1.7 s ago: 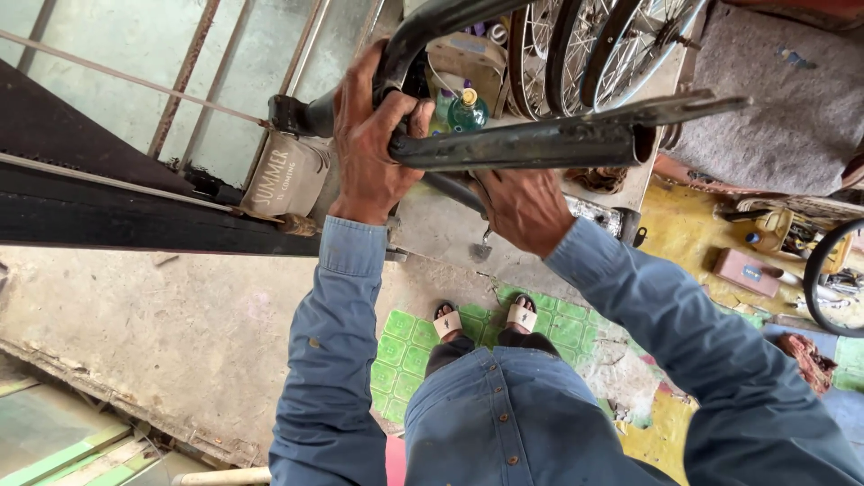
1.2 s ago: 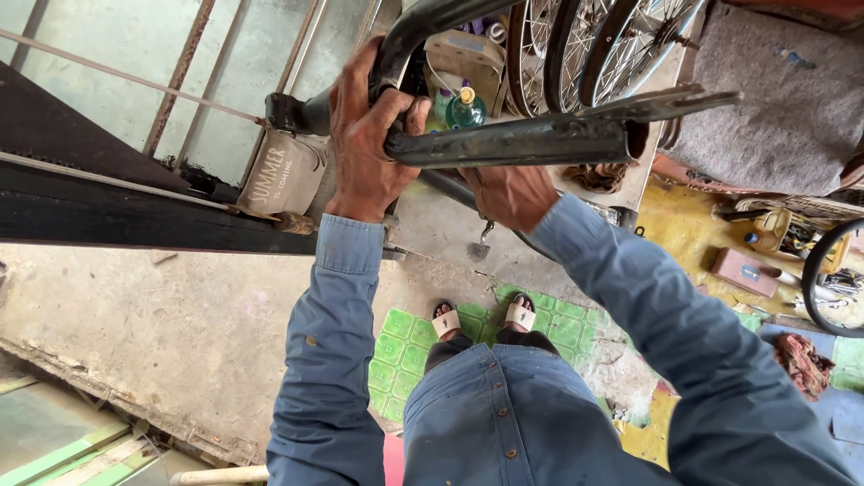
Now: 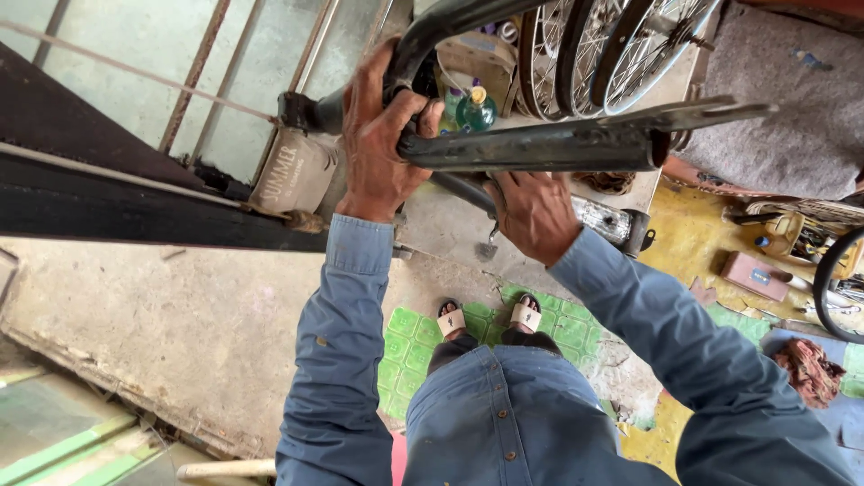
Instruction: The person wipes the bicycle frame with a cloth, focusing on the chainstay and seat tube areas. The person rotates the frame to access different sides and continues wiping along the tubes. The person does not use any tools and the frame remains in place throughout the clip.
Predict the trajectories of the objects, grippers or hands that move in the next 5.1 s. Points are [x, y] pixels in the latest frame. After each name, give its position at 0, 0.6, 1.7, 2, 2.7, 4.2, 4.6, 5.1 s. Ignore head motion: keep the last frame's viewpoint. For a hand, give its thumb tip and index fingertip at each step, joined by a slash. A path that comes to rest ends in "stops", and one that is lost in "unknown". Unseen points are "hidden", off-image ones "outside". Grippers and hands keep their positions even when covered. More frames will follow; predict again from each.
left hand: [439, 104]/[424, 113] [440, 104]/[423, 113] [441, 104]/[424, 113] [441, 103]/[423, 114] [440, 104]/[426, 109] [433, 116]/[421, 115] [435, 130]/[416, 121] [437, 122]/[419, 119]
right hand: [487, 180]/[487, 164] [469, 166]/[469, 158] [477, 175]/[474, 162] [477, 180]/[475, 151] [468, 180]/[469, 151] [459, 184]/[476, 157] stops

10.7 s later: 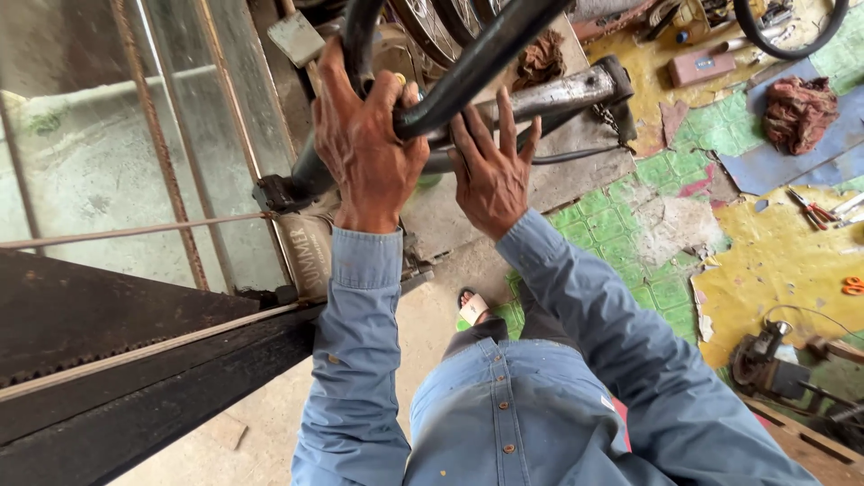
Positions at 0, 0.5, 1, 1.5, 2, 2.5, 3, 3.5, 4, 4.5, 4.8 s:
left hand: [411, 84]/[395, 97] [411, 83]/[398, 92] [408, 82]/[394, 87] [411, 80]/[394, 89] [408, 77]/[389, 107] [414, 69]/[343, 32] [402, 72]/[334, 32] [406, 77]/[336, 35] [401, 84]/[344, 39] [393, 78]/[340, 37] [395, 80]/[344, 38]
right hand: [453, 139]/[449, 105] [457, 133]/[448, 109] [457, 135]/[450, 100] [480, 140]/[472, 108] [470, 129]/[461, 123] [474, 129]/[459, 125] [460, 124]/[438, 106] [431, 144]/[415, 112] [437, 150]/[421, 119] [435, 144]/[417, 114] [436, 145]/[424, 115]

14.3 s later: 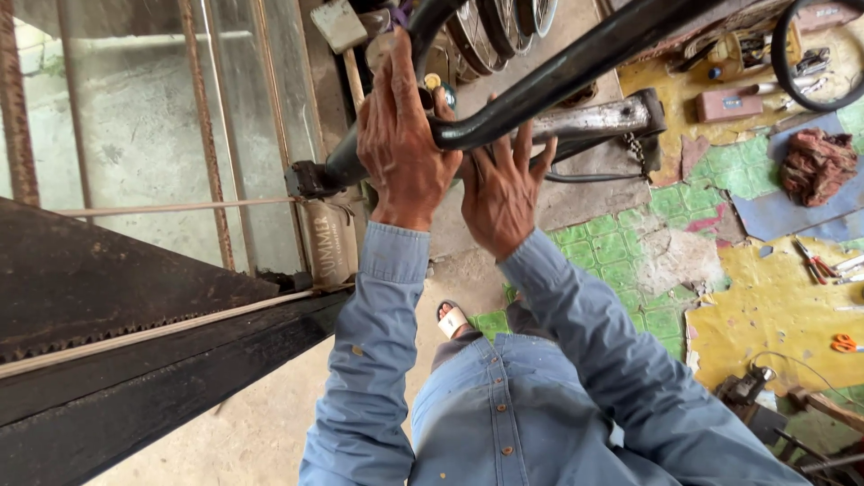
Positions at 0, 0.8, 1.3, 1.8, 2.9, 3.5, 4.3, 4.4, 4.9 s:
folded reddish-brown abrasive cloth: hidden hidden hidden [520, 169] [536, 157] [550, 162] [567, 145] [557, 140] [515, 132]
left hand: [441, 89]/[399, 43] [440, 87]/[399, 43] [442, 86]/[401, 40] [449, 85]/[397, 33] outside/[656, 423] [530, 164]/[525, 163] [504, 166]/[498, 164] [491, 170]/[472, 165] [399, 77]/[395, 66]
right hand: [463, 151]/[454, 114] [485, 172]/[477, 147] [496, 171]/[480, 148] [501, 172]/[485, 147] [567, 145]/[522, 131] [569, 125]/[515, 138] [557, 147]/[545, 142] [542, 140]/[537, 132] [495, 132]/[492, 110]

